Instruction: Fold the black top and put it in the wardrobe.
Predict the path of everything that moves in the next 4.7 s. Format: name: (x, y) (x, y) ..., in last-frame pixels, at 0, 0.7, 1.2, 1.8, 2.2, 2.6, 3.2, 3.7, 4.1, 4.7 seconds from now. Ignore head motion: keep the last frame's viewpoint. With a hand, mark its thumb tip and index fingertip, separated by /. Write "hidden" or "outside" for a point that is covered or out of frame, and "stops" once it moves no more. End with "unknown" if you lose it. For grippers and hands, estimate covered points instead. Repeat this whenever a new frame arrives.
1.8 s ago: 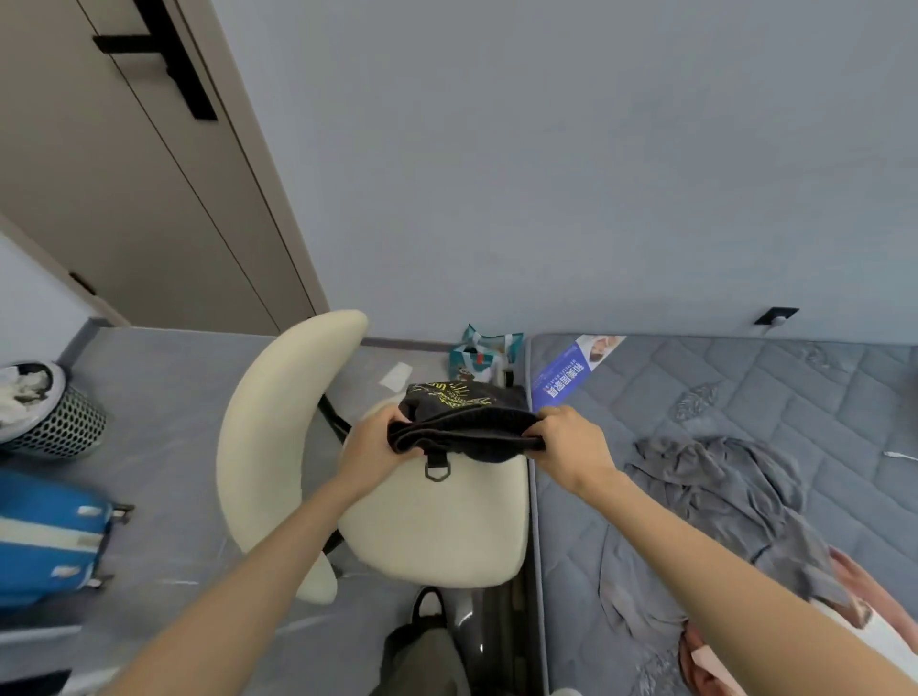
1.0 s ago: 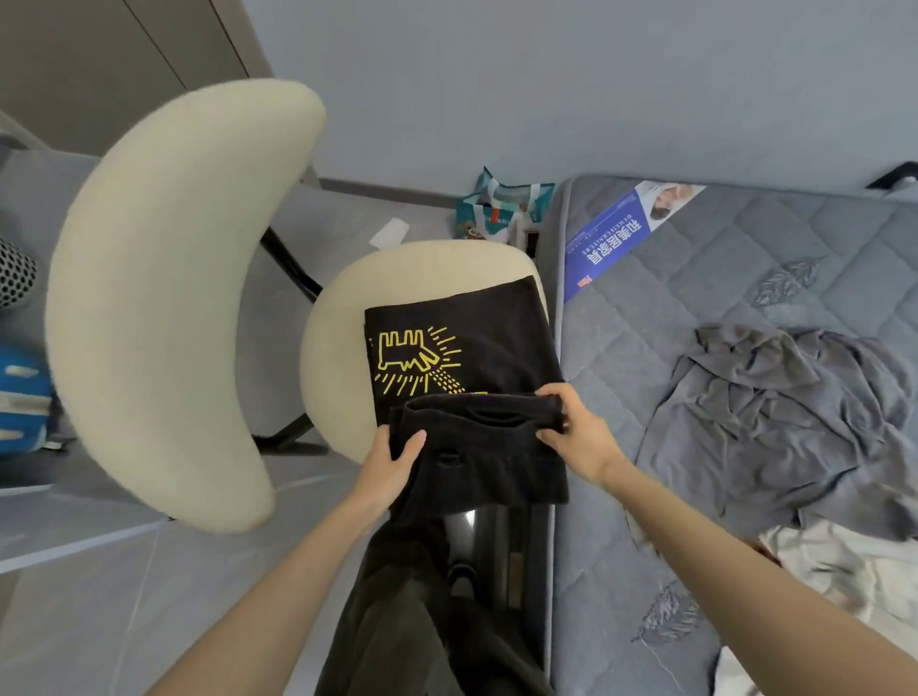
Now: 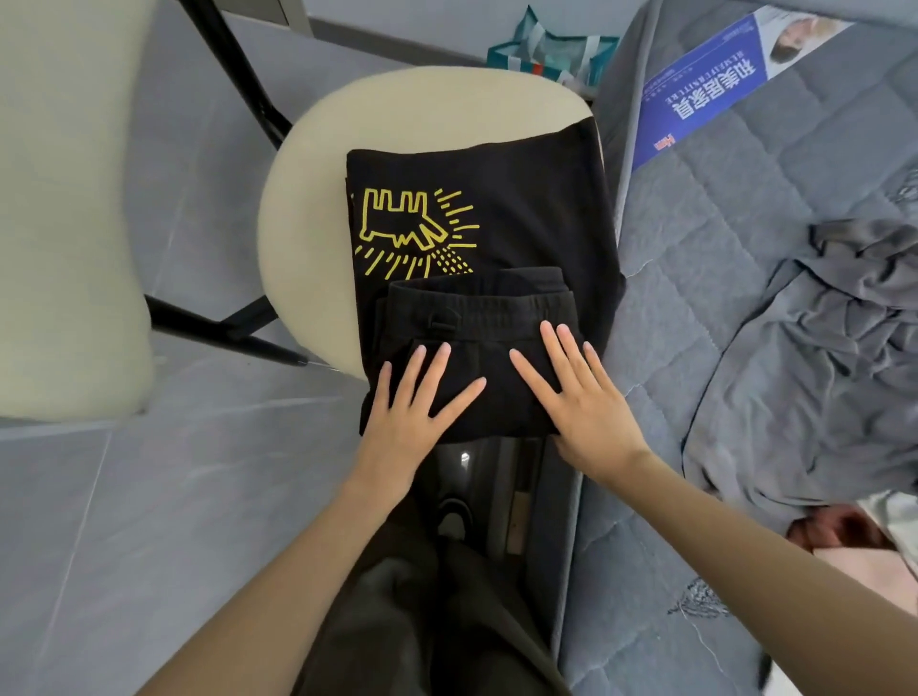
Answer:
black top with yellow print: (483, 287) (479, 267) (469, 240) (461, 237) (458, 256) (484, 295) outside hidden hidden hidden
left hand: (409, 407)/(472, 370) (359, 208)/(355, 176) (438, 250)/(433, 200) (414, 204)/(345, 168) (411, 210)/(329, 207) (396, 232)/(307, 213) unknown
right hand: (558, 418)/(522, 345) (564, 232)/(581, 186) (475, 259)/(488, 207) (490, 196)/(568, 161) (502, 214)/(554, 229) (569, 242)/(637, 223) unknown

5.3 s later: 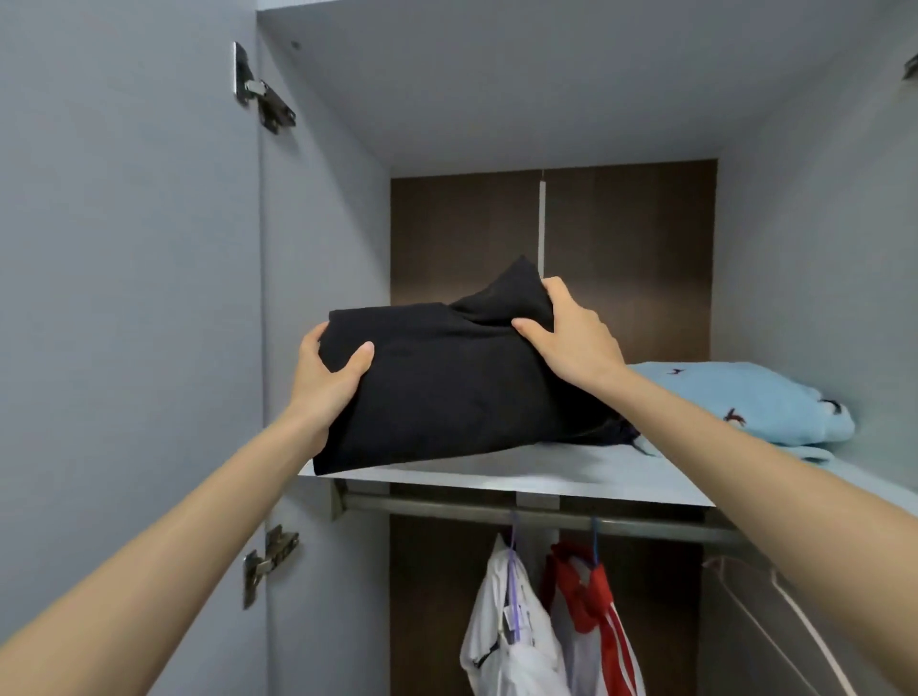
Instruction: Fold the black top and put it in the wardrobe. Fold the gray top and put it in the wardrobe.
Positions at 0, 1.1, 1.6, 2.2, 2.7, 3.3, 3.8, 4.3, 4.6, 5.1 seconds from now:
black top with yellow print: (452, 385) (541, 347) (537, 367) (545, 355) (523, 360) (523, 360) hidden hidden hidden hidden
left hand: (369, 338)/(332, 319) (489, 310)/(475, 311) (517, 334)/(514, 338) (515, 330)/(515, 312) (509, 368)/(516, 335) outside unknown
right hand: (517, 315)/(534, 290) (582, 314)/(610, 302) (561, 340)/(554, 345) (586, 335)/(578, 322) (608, 388)/(598, 371) unknown

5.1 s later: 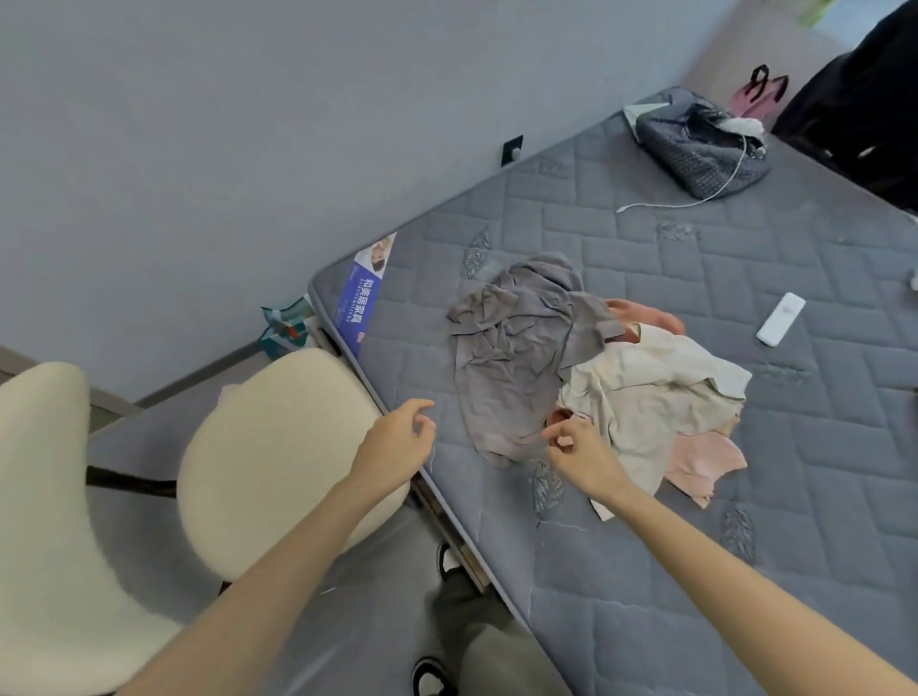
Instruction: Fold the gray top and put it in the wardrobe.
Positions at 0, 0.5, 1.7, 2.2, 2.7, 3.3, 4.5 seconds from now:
gray printed T-shirt: (524, 344) (524, 344) (485, 333) (446, 349) (310, 366) (27, 149) (363, 409)
left hand: (428, 418)/(432, 400) (467, 390)/(459, 382) (378, 427)/(381, 432) (315, 500)/(333, 456) (144, 405)/(153, 394) outside (407, 491)/(412, 450)
right hand: (549, 453)/(541, 440) (534, 409)/(532, 396) (454, 379)/(446, 367) (385, 391)/(373, 387) (290, 282)/(284, 273) (165, 42)/(148, 40) (488, 362)/(475, 359)

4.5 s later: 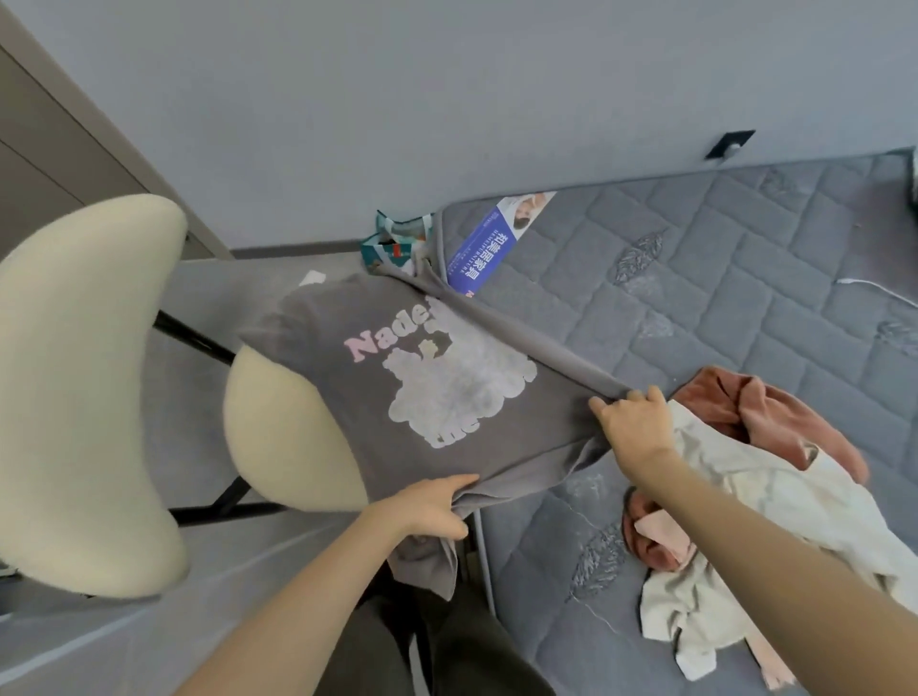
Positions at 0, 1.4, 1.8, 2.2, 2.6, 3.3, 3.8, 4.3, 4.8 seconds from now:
gray printed T-shirt: (445, 395) (469, 392) (443, 376) (425, 377) (418, 386) (445, 385) (453, 390) (474, 392) (469, 397)
left hand: (457, 526)/(479, 472) (307, 396)/(301, 376) (306, 396)/(295, 372) (299, 396)/(285, 396) (264, 395)/(250, 403) (302, 358)/(316, 348) (313, 366)/(313, 353) (305, 366)/(305, 367) (305, 356)/(302, 364)
right hand: (617, 421)/(601, 407) (406, 360)/(403, 349) (351, 338)/(335, 328) (319, 349)/(309, 347) (306, 354)/(299, 355) (406, 358)/(398, 356) (331, 404)/(314, 392) (426, 383)/(415, 381) (378, 423)/(375, 411)

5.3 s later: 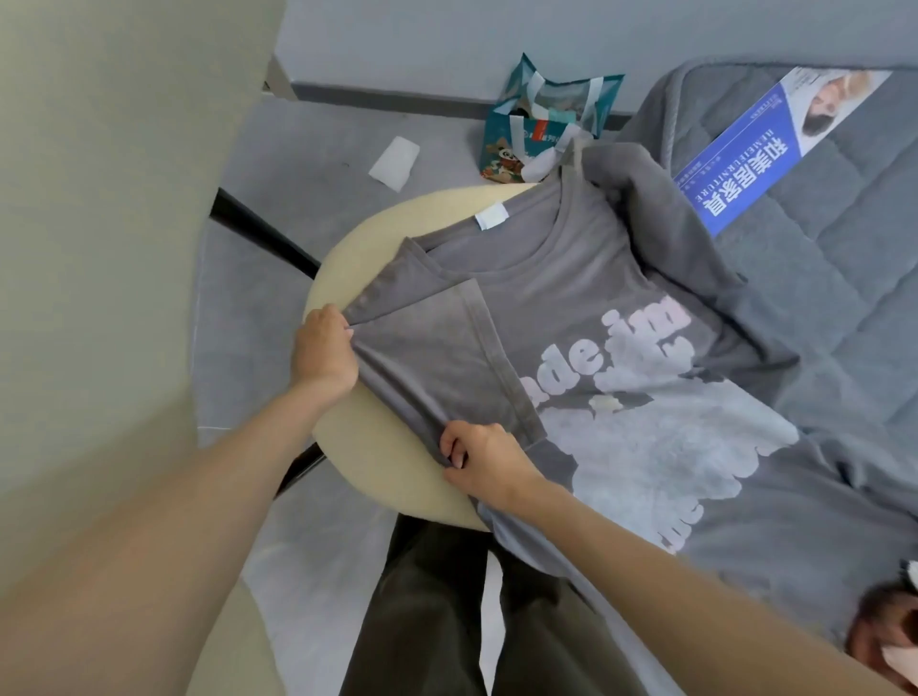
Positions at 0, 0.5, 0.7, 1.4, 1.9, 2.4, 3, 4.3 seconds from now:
gray printed T-shirt: (631, 423) (624, 415) (624, 418) (615, 418) (669, 400) (669, 398) (689, 391) (639, 425)
left hand: (341, 324)/(339, 329) (396, 337)/(382, 308) (428, 325)/(414, 301) (505, 235)/(515, 221) (661, 142)/(606, 167) (636, 180)/(638, 179) (584, 221)/(596, 203) (613, 185)/(575, 181)
right hand: (454, 468)/(446, 455) (487, 398)/(491, 386) (479, 412)/(501, 397) (680, 294)/(697, 277) (692, 327)/(672, 302) (652, 270)/(671, 269) (742, 233)/(732, 226) (704, 299)/(722, 326)

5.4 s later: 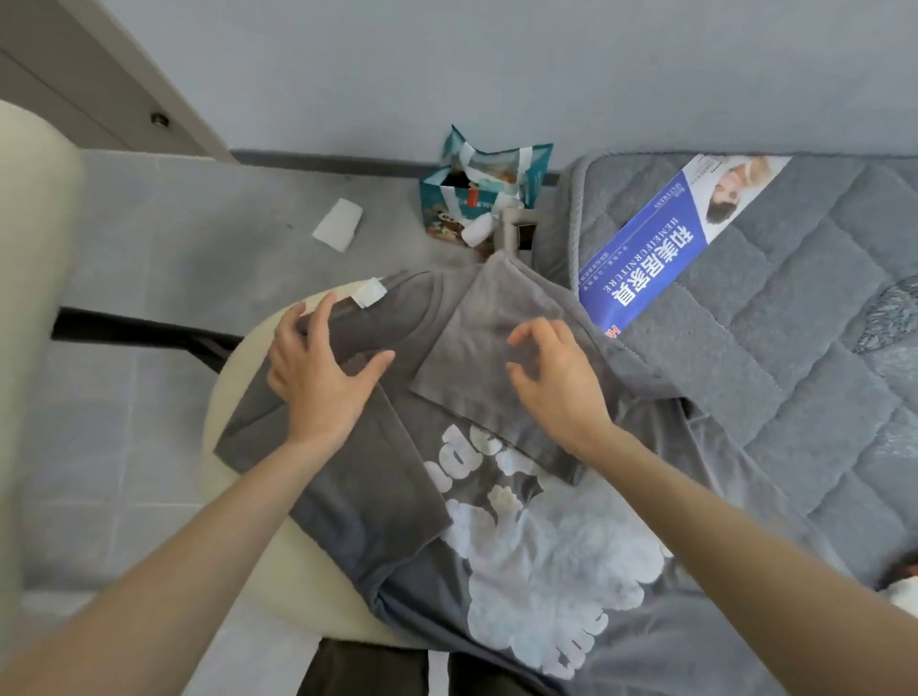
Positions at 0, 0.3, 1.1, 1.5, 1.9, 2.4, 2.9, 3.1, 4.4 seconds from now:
gray printed T-shirt: (538, 524) (514, 507) (499, 515) (424, 527) (515, 554) (548, 536) (529, 531) (531, 521) (505, 545)
left hand: (388, 349)/(328, 293) (344, 419)/(244, 339) (256, 450)/(257, 414) (169, 454)/(167, 392) (411, 557)/(415, 477) (471, 571)/(476, 550) (394, 484)/(380, 460) (393, 480)/(378, 471) (333, 532)/(313, 485)
right hand: (512, 363)/(514, 341) (458, 310)/(422, 256) (409, 307)/(401, 316) (343, 259)/(335, 259) (533, 393)/(516, 398) (611, 479)/(602, 443) (524, 321)/(537, 306) (540, 299)/(544, 310) (462, 437)/(450, 379)

